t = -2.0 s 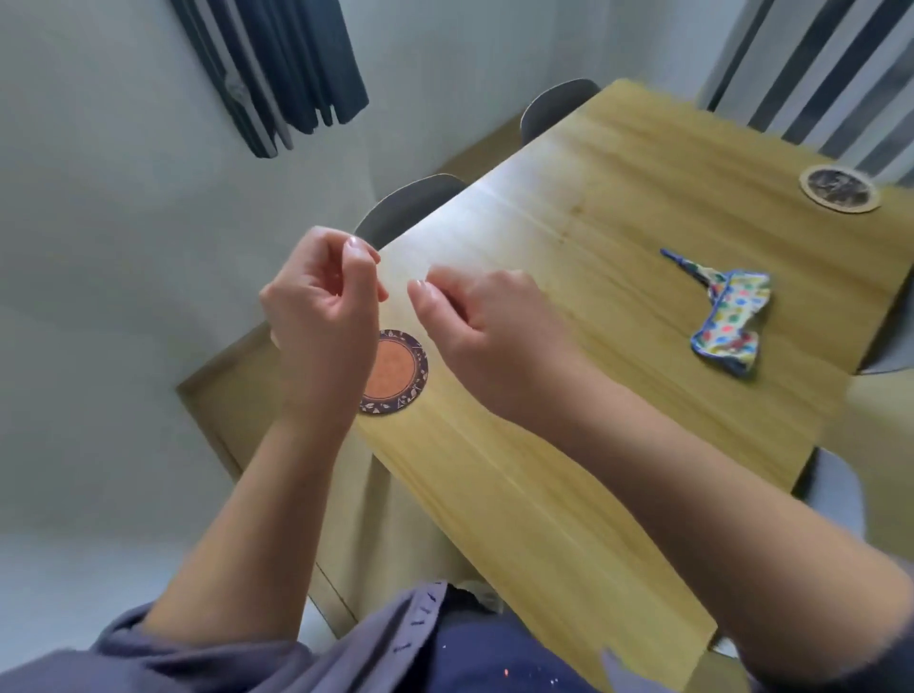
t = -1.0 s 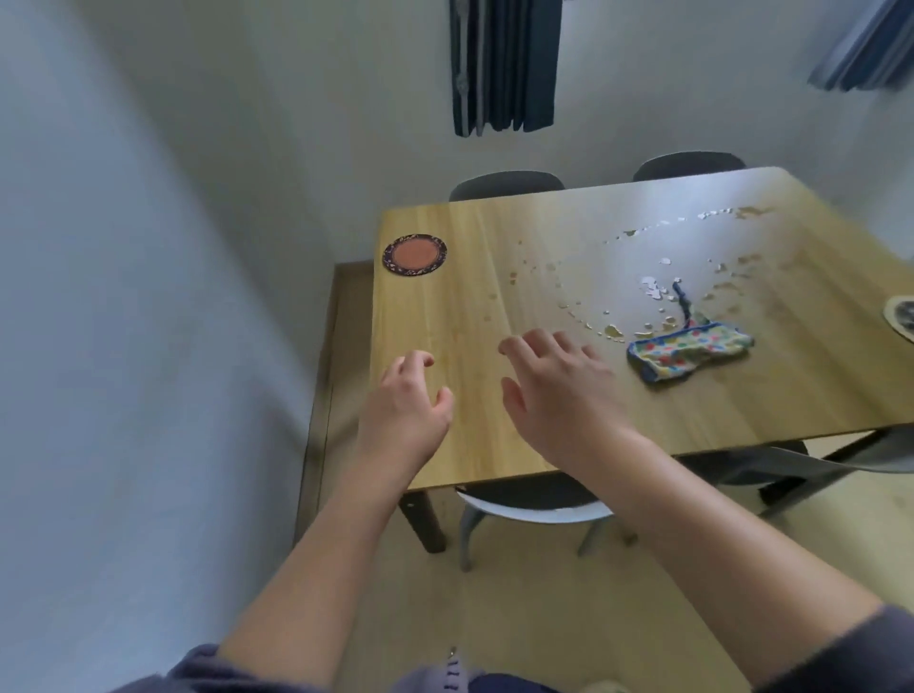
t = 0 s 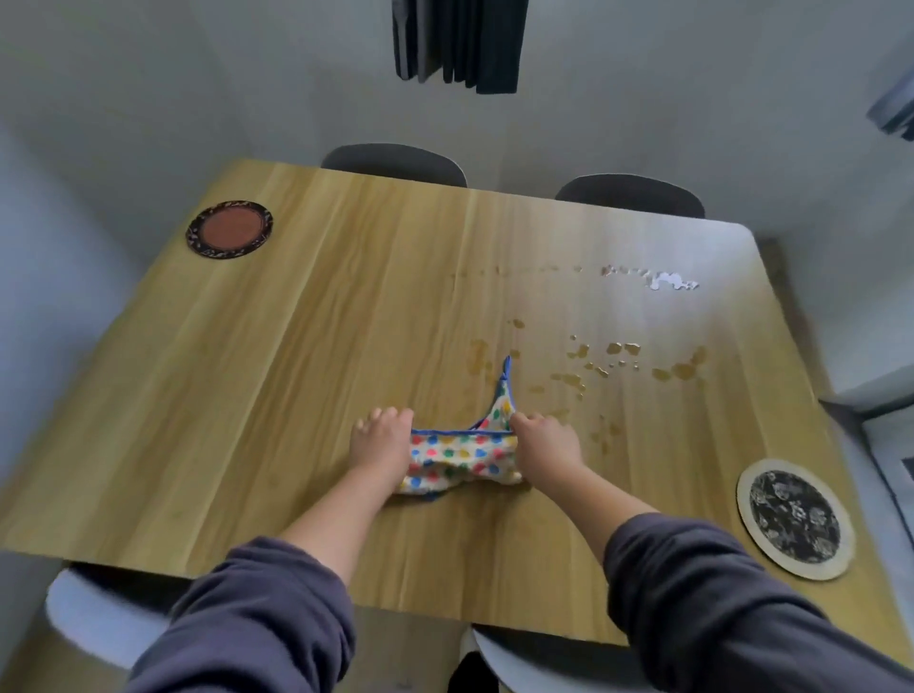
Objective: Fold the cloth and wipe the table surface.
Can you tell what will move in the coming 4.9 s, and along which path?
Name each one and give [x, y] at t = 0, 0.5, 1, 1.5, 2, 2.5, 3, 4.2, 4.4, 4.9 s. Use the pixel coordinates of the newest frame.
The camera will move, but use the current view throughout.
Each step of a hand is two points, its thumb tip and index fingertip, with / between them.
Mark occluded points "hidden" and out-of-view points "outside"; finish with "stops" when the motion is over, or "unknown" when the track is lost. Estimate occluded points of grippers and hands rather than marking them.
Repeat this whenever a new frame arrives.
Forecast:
polka-dot cloth with blue trim: [460, 457] [454, 435] [416, 424] [371, 412] [369, 353] [324, 292] [332, 309] [338, 281] [340, 299] [340, 338]
left hand: [403, 434]/[408, 415] [399, 415]/[395, 411] [311, 376]/[350, 366] [222, 355]/[258, 382] [194, 324]/[184, 307] [66, 224]/[80, 236] [96, 218]/[122, 243] [125, 219]/[149, 259] [144, 238]/[173, 275] [251, 278]/[264, 305]
right hand: [530, 443]/[513, 417] [533, 414]/[533, 415] [466, 362]/[433, 383] [433, 401]/[422, 401] [446, 347]/[459, 336] [417, 269]/[402, 281] [433, 261]/[415, 262] [430, 218]/[418, 229] [430, 242]/[420, 253] [315, 268]/[305, 290]

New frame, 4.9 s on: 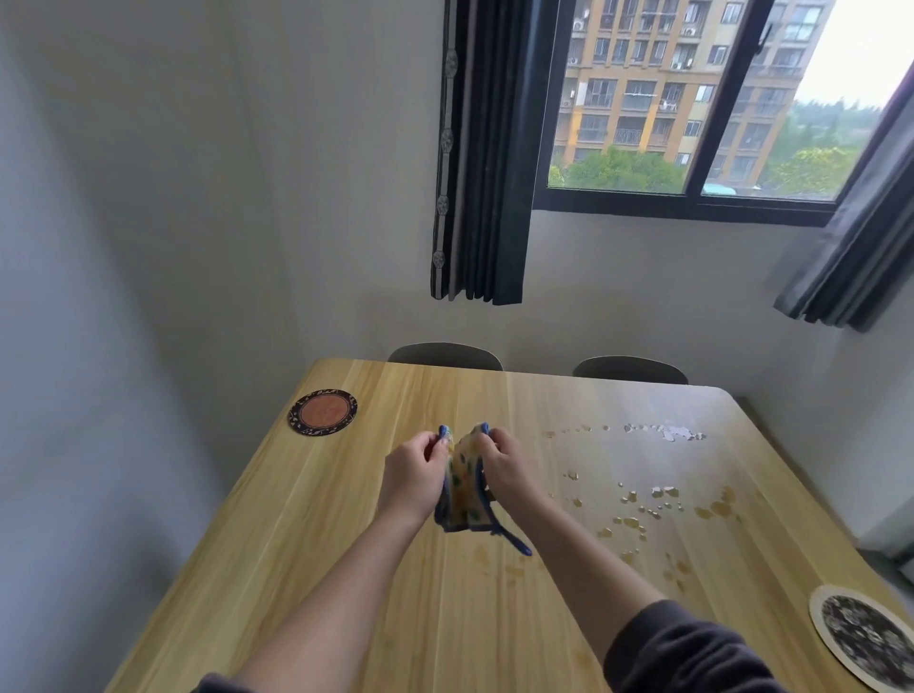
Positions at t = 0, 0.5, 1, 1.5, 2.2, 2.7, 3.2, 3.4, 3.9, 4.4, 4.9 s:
polka-dot cloth with blue trim: [466, 486] [453, 483] [464, 496] [432, 530] [221, 659] [225, 625] [231, 549] [197, 598] outside [269, 677] [266, 548]
left hand: [442, 437]/[448, 456] [429, 469]/[455, 438] [436, 504]/[452, 468] [393, 496]/[401, 520] [114, 650]/[80, 659] [121, 641]/[138, 663] [120, 642]/[135, 646] [117, 641]/[134, 644] [115, 635]/[149, 647] [146, 618]/[158, 633] [147, 622]/[157, 643]
right hand: [478, 429]/[469, 445] [475, 443]/[453, 459] [471, 461]/[460, 471] [470, 477]/[458, 496] [251, 630]/[259, 584] [189, 631]/[215, 579] [196, 544]/[226, 507] [159, 594]/[186, 550] outside/[149, 660] [233, 671]/[264, 620] [238, 538]/[272, 509]

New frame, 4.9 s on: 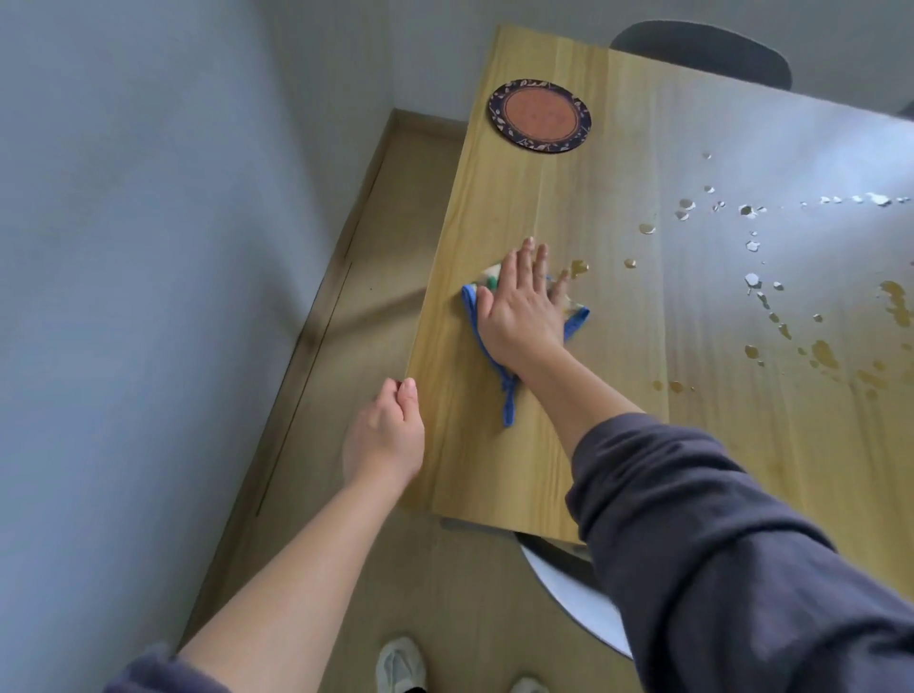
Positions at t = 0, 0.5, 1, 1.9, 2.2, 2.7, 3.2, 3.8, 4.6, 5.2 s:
polka-dot cloth with blue trim: [520, 304] [565, 417] [513, 294] [498, 357] [582, 422] [621, 385] [602, 463] [698, 396] [496, 241] [541, 230]
left hand: [402, 377]/[407, 400] [398, 374]/[406, 393] [398, 376]/[406, 395] [401, 376]/[401, 407] [400, 378]/[398, 403] [398, 379]/[403, 401] [396, 374]/[403, 403] [401, 376]/[403, 390] [412, 377]/[393, 374] [436, 235]/[433, 267]
right hand: [485, 285]/[517, 251] [523, 400]/[549, 347] [480, 267]/[517, 238] [457, 338]/[487, 292] [541, 399]/[570, 350] [595, 345]/[646, 327] [564, 430]/[602, 385] [676, 356]/[727, 348] [458, 230]/[463, 191] [505, 223]/[502, 185]

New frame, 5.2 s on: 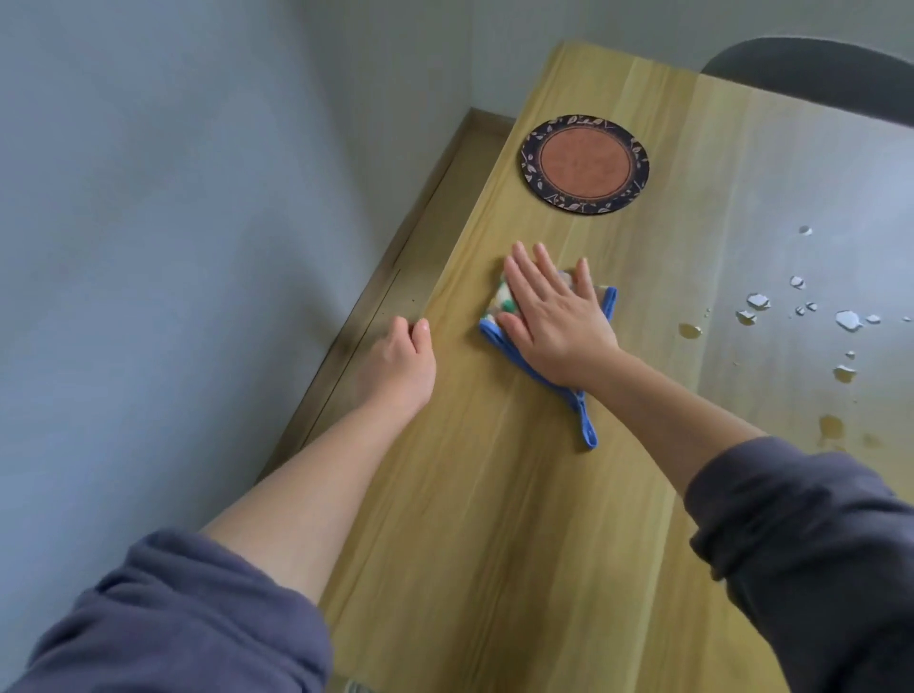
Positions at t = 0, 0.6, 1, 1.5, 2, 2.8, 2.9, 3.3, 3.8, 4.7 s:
polka-dot cloth with blue trim: [547, 319] [579, 401] [571, 380] [499, 261] [691, 244] [693, 239] [693, 239] [652, 254] [527, 234] [568, 116]
round orange trivet with dark patterned rim: [583, 164] [583, 164] [583, 164] [583, 164] [584, 166] [522, 255] [499, 318] [484, 355] stops
left hand: [416, 314]/[413, 345] [418, 318]/[414, 351] [418, 320]/[419, 353] [417, 319]/[422, 337] [549, 163]/[519, 145] [492, 208]/[514, 192] [487, 250]/[509, 243] [499, 260]/[506, 252] [444, 174]/[454, 181] [522, 134]/[510, 150]
right hand: [501, 307]/[511, 256] [532, 391]/[535, 331] [525, 358]/[549, 304] [458, 249]/[471, 207] [649, 220]/[665, 182] [651, 217]/[670, 179] [652, 217]/[670, 179] [607, 231]/[625, 189] [482, 225]/[494, 177] [541, 97]/[553, 68]

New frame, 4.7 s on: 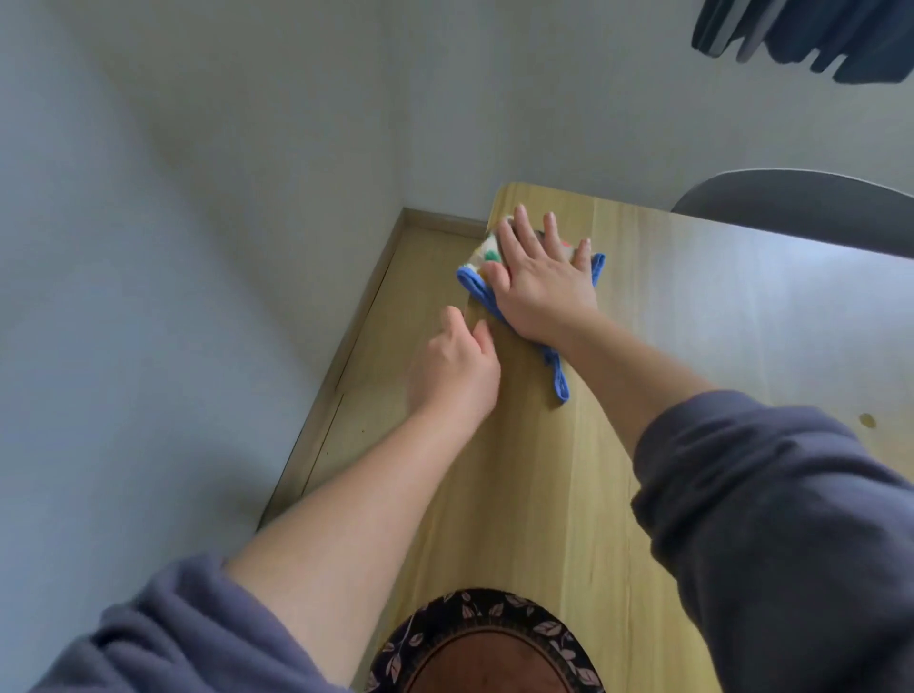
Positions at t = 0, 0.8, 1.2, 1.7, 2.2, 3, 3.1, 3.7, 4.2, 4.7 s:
polka-dot cloth with blue trim: [530, 274] [623, 239] [687, 268] [545, 269] [613, 313] [680, 312] [679, 279] [727, 297] [762, 516] [738, 313]
left hand: [479, 316]/[464, 331] [475, 316]/[463, 338] [476, 315]/[465, 338] [476, 315]/[465, 338] [470, 311]/[462, 339] [506, 328]/[507, 281] [502, 329]/[505, 280] [496, 327]/[502, 283] [597, 371]/[569, 317] [635, 390]/[607, 335]
right hand: [493, 258]/[502, 219] [594, 218]/[613, 183] [658, 237]/[695, 216] [510, 250]/[523, 207] [575, 293]/[599, 248] [639, 298]/[646, 250] [641, 260]/[652, 219] [697, 277]/[717, 240] [706, 507]/[696, 421] [700, 299]/[704, 253]

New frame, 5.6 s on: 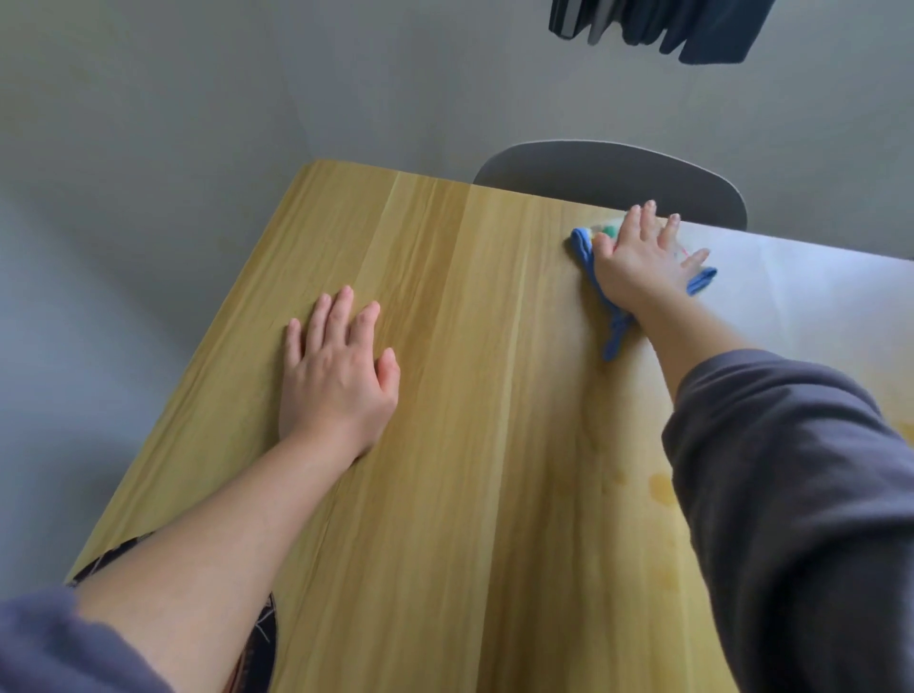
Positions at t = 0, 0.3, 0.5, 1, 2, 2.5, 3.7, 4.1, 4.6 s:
polka-dot cloth with blue trim: [638, 260] [617, 316] [589, 391] [566, 321] [553, 476] outside outside outside outside
left hand: [383, 347]/[367, 300] [384, 348]/[368, 301] [385, 348]/[368, 299] [384, 347]/[369, 298] [372, 445]/[355, 377] outside/[268, 631] outside outside outside
right hand: [606, 235]/[635, 210] [573, 292]/[596, 252] [539, 376]/[551, 316] [521, 306]/[534, 258] [498, 457]/[527, 387] outside/[453, 599] outside outside outside

